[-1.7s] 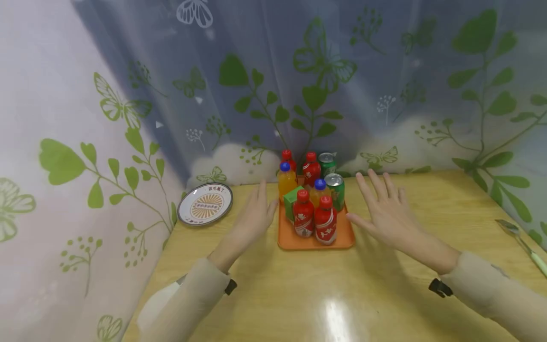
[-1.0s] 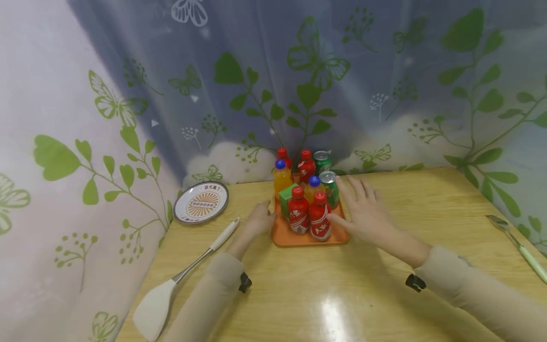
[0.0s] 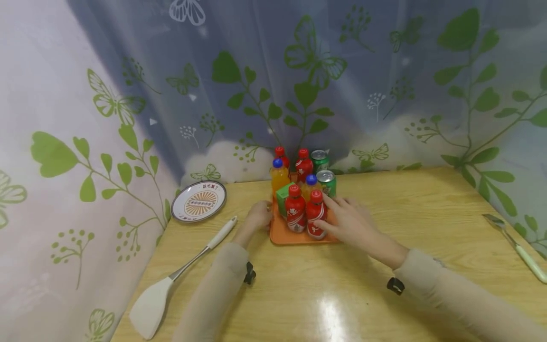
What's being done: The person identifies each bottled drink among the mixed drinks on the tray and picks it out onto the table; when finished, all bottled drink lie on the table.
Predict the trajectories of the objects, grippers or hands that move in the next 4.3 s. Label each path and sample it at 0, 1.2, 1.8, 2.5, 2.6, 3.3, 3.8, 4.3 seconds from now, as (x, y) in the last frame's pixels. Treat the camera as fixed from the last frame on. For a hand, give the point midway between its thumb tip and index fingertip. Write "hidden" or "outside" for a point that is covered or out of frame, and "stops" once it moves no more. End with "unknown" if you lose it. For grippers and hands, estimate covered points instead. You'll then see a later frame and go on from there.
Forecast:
red bottle with red cap: (316, 216) (321, 216) (337, 198) (351, 174) (352, 171) (353, 160) stops
right hand: (316, 205) (321, 204) (336, 188) (351, 165) (352, 162) (353, 152) stops

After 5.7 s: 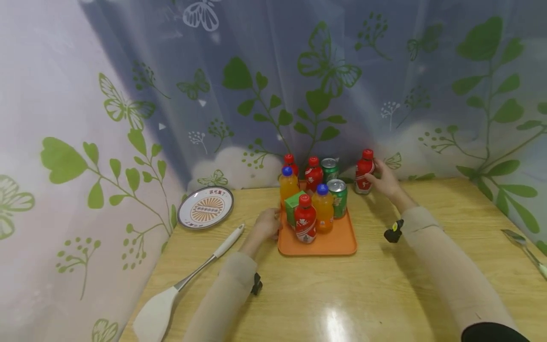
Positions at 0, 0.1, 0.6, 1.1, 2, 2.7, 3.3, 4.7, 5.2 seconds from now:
red bottle with red cap: (305, 220) (305, 220) (305, 220) (305, 220) (305, 220) (304, 221) (301, 227) (328, 210) (346, 195)
right hand: (365, 166) (366, 165) (358, 158) (329, 183) (305, 211) (303, 213) (301, 219) (329, 200) (348, 185)

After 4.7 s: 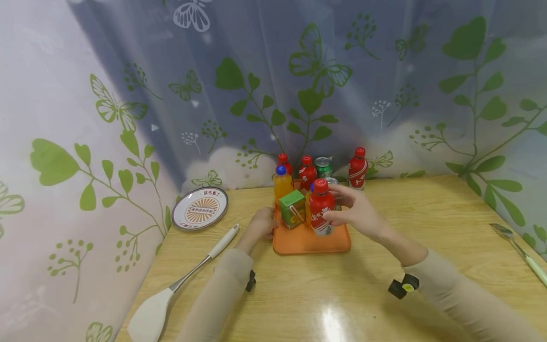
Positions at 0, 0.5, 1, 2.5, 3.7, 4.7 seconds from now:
red bottle with red cap: (321, 208) (339, 193) (359, 178) (383, 166) stops
right hand: (322, 198) (341, 183) (360, 172) (378, 159) (379, 162) (356, 163)

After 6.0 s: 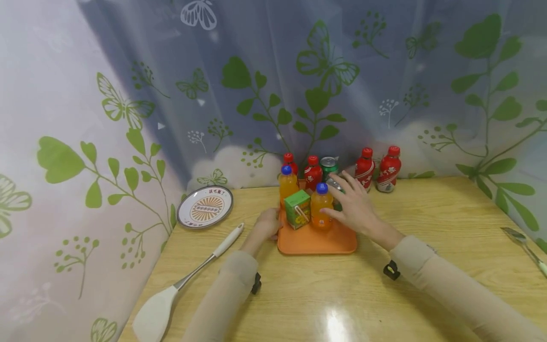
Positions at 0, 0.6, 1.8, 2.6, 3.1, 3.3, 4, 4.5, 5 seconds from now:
orange drink bottle with blue cap: (322, 208) (321, 209) (325, 206) (342, 205) (361, 197) (369, 192) (394, 183) (407, 177) (412, 175)
right hand: (322, 197) (319, 200) (324, 194) (342, 192) (360, 184) (370, 181) (394, 172) (406, 165) (411, 163)

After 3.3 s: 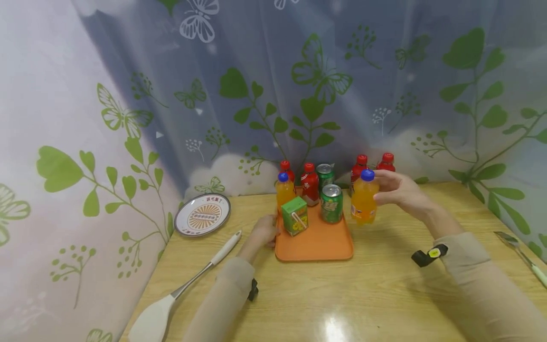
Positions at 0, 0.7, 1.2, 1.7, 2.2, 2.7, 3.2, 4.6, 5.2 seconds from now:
orange drink bottle with blue cap: (364, 198) (388, 188) (401, 182) (406, 180) (410, 177) stops
right hand: (365, 187) (389, 177) (400, 170) (405, 169) (406, 163) (405, 164) (406, 163) (317, 164) (307, 176)

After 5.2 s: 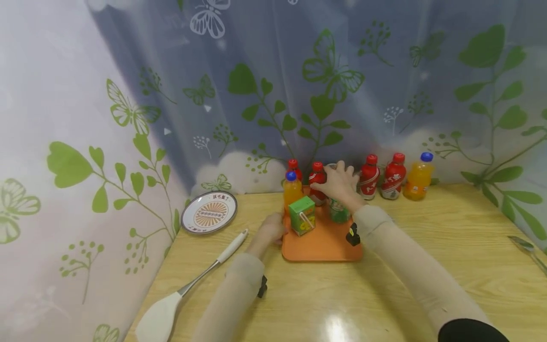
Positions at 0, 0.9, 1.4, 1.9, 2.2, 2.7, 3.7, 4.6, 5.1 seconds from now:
red bottle with red cap: (318, 183) (317, 180) (316, 173) (314, 170) (313, 170) (313, 171) (341, 173) (372, 174) (381, 180)
right hand: (315, 175) (314, 173) (311, 165) (311, 163) (311, 162) (313, 161) (345, 162) (373, 163) (381, 169)

